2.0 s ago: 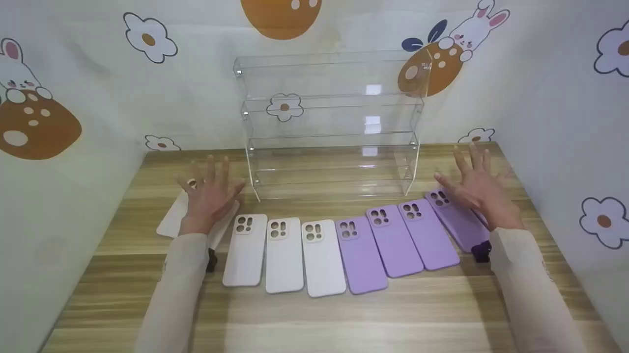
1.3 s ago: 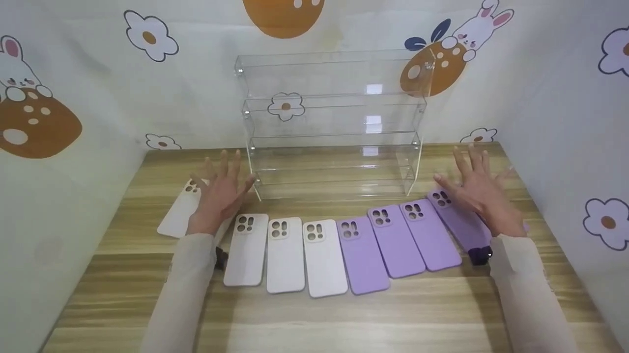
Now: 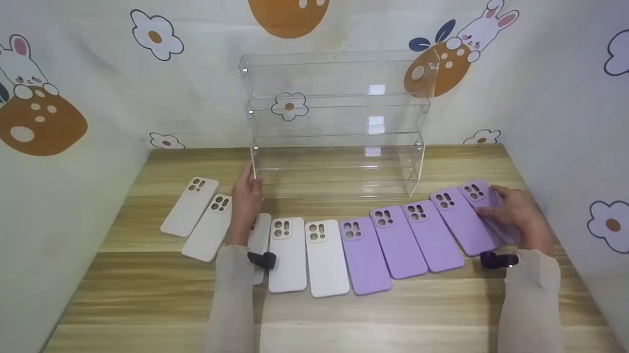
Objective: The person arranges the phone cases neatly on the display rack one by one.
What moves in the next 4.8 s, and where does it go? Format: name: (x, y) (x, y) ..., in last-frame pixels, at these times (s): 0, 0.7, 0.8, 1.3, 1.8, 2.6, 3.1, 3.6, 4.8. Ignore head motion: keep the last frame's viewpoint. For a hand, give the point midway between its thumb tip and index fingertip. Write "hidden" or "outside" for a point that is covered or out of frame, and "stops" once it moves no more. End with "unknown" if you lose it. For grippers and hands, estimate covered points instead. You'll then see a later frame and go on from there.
purple phone case: (492, 211) (491, 195) (489, 192) (477, 178) (464, 164) (448, 121) (429, 82) (420, 52) (407, 94)
right hand: (483, 202) (486, 184) (485, 180) (473, 163) (460, 146) (447, 101) (434, 62) (425, 33) (410, 77)

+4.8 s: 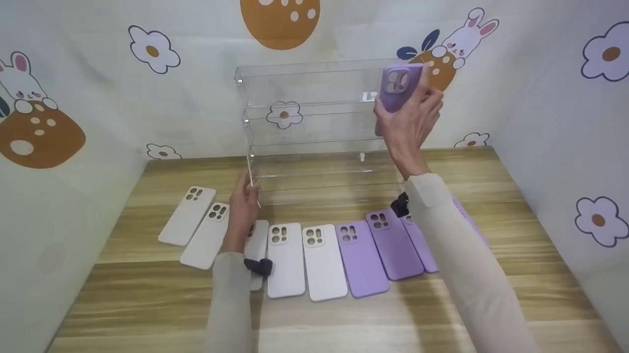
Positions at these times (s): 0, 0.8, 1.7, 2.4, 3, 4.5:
purple phone case: (462, 222) (462, 222) (462, 222) (462, 222) (458, 223) (447, 166)
right hand: (399, 84) (413, 120) (439, 177) (438, 199) (438, 200) (437, 142)

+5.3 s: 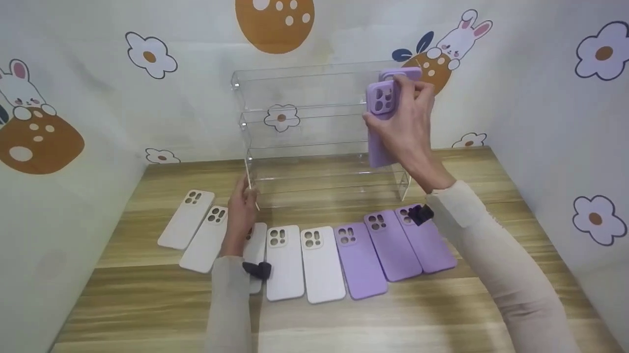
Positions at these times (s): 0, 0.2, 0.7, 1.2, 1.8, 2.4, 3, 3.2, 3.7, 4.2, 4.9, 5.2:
purple phone case: (383, 125) (374, 109) (358, 78) (354, 73) (350, 103) stops
right hand: (378, 98) (369, 83) (354, 47) (352, 47) (342, 79) (342, 83) (361, 105) (372, 117) (390, 160) (403, 196) (407, 217) (409, 219)

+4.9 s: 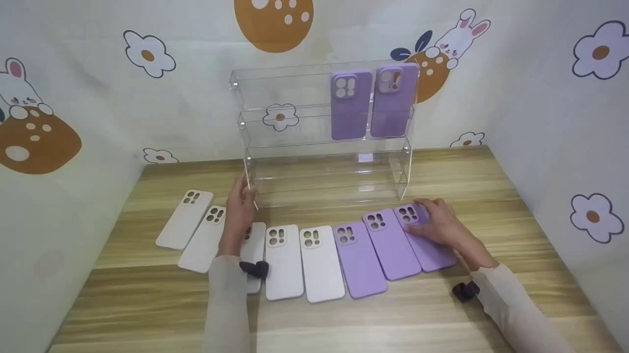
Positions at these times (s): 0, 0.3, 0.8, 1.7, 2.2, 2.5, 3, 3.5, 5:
purple phone case: (425, 237) (424, 237) (428, 237) (419, 218) (398, 194) (380, 171) (346, 134) (314, 95) (305, 106)
right hand: (406, 216) (408, 218) (410, 219) (407, 196) (388, 173) (372, 151) (339, 110) (307, 72) (295, 83)

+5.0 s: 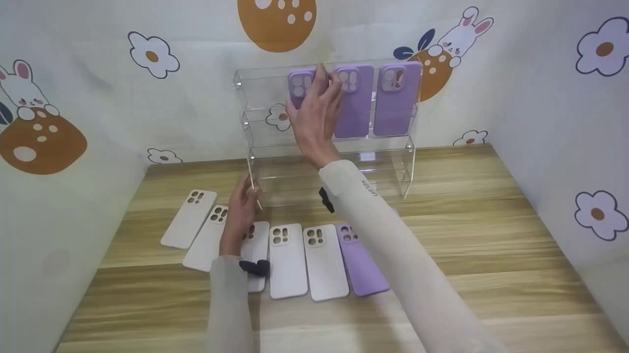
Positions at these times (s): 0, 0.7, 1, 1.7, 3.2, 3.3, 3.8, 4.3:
right hand: (299, 82) (298, 87) (309, 101) (349, 163) (377, 222) (377, 224) (377, 225) (378, 220)

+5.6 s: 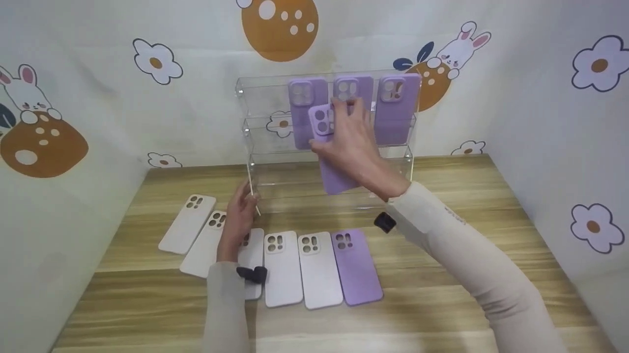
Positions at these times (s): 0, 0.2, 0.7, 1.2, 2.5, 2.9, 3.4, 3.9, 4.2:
purple phone case: (333, 149) (316, 135) (272, 92) (266, 85) (266, 118) stops
right hand: (319, 125) (301, 110) (260, 64) (253, 59) (255, 98) (278, 110) (325, 150) (343, 181) (342, 195)

